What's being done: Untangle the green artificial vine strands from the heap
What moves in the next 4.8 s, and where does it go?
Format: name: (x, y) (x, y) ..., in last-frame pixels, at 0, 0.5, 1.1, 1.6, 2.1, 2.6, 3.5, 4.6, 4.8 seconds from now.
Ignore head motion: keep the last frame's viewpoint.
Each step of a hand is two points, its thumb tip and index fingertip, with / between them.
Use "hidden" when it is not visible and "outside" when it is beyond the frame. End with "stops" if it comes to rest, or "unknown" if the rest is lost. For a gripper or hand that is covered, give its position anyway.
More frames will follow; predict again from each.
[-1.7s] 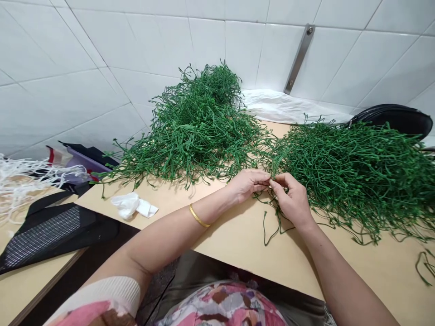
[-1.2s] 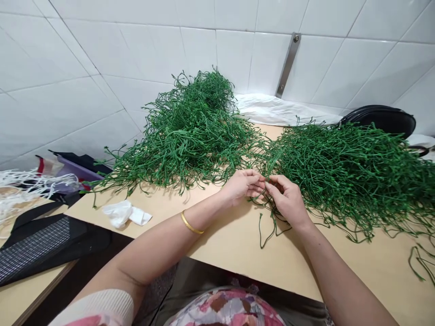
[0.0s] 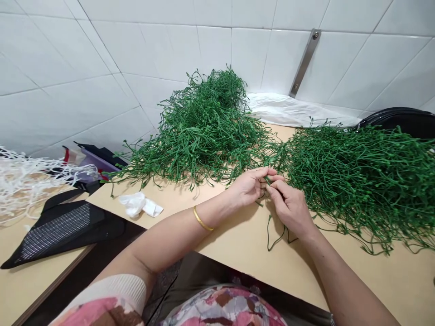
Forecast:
small tangle of green vine strands: (268, 185) (267, 190) (279, 190) (285, 185) (270, 187) (285, 195) stops
left hand: (271, 169)/(276, 173) (270, 171)/(275, 177) (261, 164)/(267, 168) (273, 172)/(270, 175) (273, 164)/(270, 171) (286, 179)/(283, 184) (291, 192)/(290, 178) (290, 200)/(290, 184) (289, 194)/(290, 184)
right hand: (269, 189)/(270, 199) (268, 197)/(277, 210) (301, 180)/(299, 186) (309, 170)/(303, 174) (275, 188)/(270, 183) (289, 181)/(287, 196) (297, 178)/(289, 176) (299, 179)/(295, 181) (295, 179)/(292, 182)

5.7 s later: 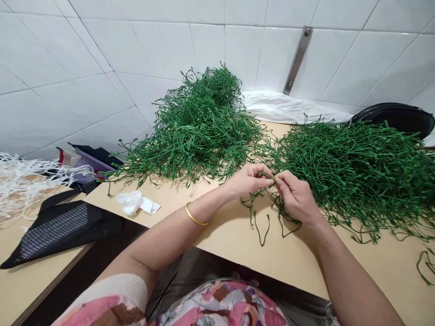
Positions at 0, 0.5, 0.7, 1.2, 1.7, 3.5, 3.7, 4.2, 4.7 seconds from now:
small tangle of green vine strands: (273, 188) (274, 184) (277, 186) (271, 187) (276, 189) (271, 178) (288, 182) (374, 160) (279, 189)
left hand: (279, 182)/(272, 180) (273, 181)/(267, 178) (275, 181)/(268, 180) (279, 184)/(272, 185) (278, 186)/(280, 187) (270, 153)/(265, 156) (315, 150)/(306, 153) (408, 127)/(391, 122) (273, 176)/(272, 181)
right hand: (277, 180)/(276, 187) (304, 168)/(301, 178) (285, 172)/(284, 172) (272, 178)/(269, 175) (279, 173)/(277, 177) unknown

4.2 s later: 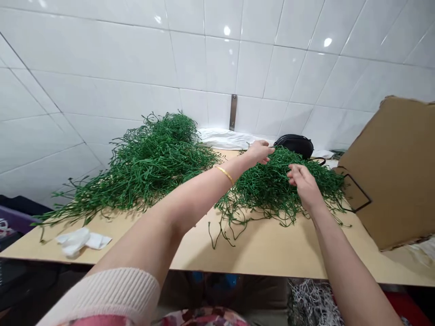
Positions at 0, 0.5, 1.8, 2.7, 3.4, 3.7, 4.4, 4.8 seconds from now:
small tangle of green vine strands: (271, 170) (221, 200) (205, 180) (209, 187) (208, 189) (213, 194) (215, 190) (215, 190)
left hand: (277, 151)/(273, 148) (213, 190)/(213, 194) (206, 177)/(202, 174) (208, 181)/(202, 179) (206, 181)/(201, 180) (212, 188)/(210, 184) (211, 183)/(210, 185) (208, 182)/(205, 185)
right hand: (292, 168)/(288, 171) (238, 190)/(237, 192) (229, 187)/(228, 180) (211, 214)/(199, 209) (226, 194)/(227, 195) (220, 197)/(219, 196) (220, 199)/(220, 198) (224, 195)/(223, 202)

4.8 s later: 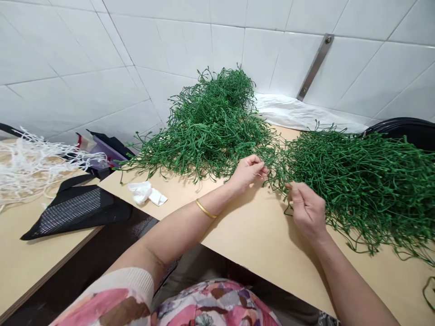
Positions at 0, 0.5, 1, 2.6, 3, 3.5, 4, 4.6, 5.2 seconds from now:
small tangle of green vine strands: (276, 178) (287, 185) (279, 187) (280, 184) (274, 188) (281, 192) (279, 190) (284, 192) (286, 198)
left hand: (267, 165)/(262, 167) (282, 179)/(267, 191) (279, 177)/(274, 173) (265, 175)/(259, 176) (262, 190)/(259, 191) (272, 180)/(280, 184) (284, 185)/(285, 185) (285, 178)/(286, 181) (289, 186)/(282, 185)
right hand: (292, 191)/(285, 197) (324, 179)/(310, 185) (307, 179)/(299, 189) (297, 181)/(297, 178) (288, 185)/(291, 183) (290, 185)/(293, 183) (291, 183)/(286, 184) (291, 186)/(289, 186) (293, 184)/(289, 191)

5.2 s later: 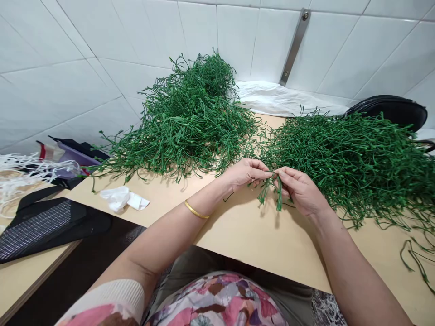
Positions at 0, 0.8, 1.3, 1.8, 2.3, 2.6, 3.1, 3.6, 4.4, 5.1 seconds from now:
small tangle of green vine strands: (273, 187) (268, 184) (273, 187) (270, 182) (269, 180) (268, 176) (271, 181) (271, 176) (267, 180) (268, 180)
left hand: (275, 174)/(268, 174) (270, 169)/(267, 171) (272, 176)/(268, 173) (265, 174)/(265, 168) (265, 170)/(272, 164) (264, 162)/(268, 161) (270, 174)/(271, 179) (270, 167)/(263, 176) stops
right hand: (278, 171)/(275, 179) (276, 176)/(271, 179) (276, 174)/(278, 178) (275, 180)/(270, 176) (275, 180)/(269, 179) (275, 181)/(267, 178) (283, 176)/(272, 170) (278, 179)/(274, 161) (273, 178)/(267, 169) (273, 181)/(267, 167)

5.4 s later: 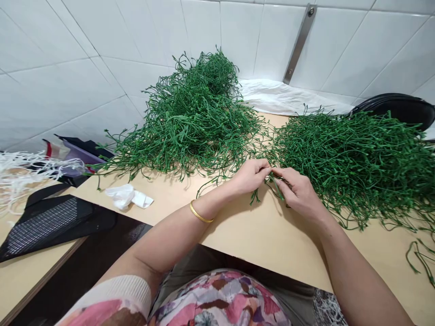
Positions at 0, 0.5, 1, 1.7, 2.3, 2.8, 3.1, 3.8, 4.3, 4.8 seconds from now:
left hand: (272, 169)/(266, 177) (271, 167)/(263, 175) (268, 167)/(260, 174) (265, 178)/(267, 179) (272, 177)/(275, 179) (271, 177)/(271, 185) (274, 180)/(272, 187) (274, 173)/(266, 182) (274, 173)/(262, 179) (263, 148)/(259, 160)
right hand: (277, 180)/(266, 173) (266, 186)/(272, 159) (277, 181)/(272, 168) (280, 178)/(276, 174) (274, 180)/(267, 163) (274, 176)/(271, 180) (284, 170)/(283, 178) (272, 179)/(265, 173) (272, 179)/(269, 183) (309, 164)/(298, 169)

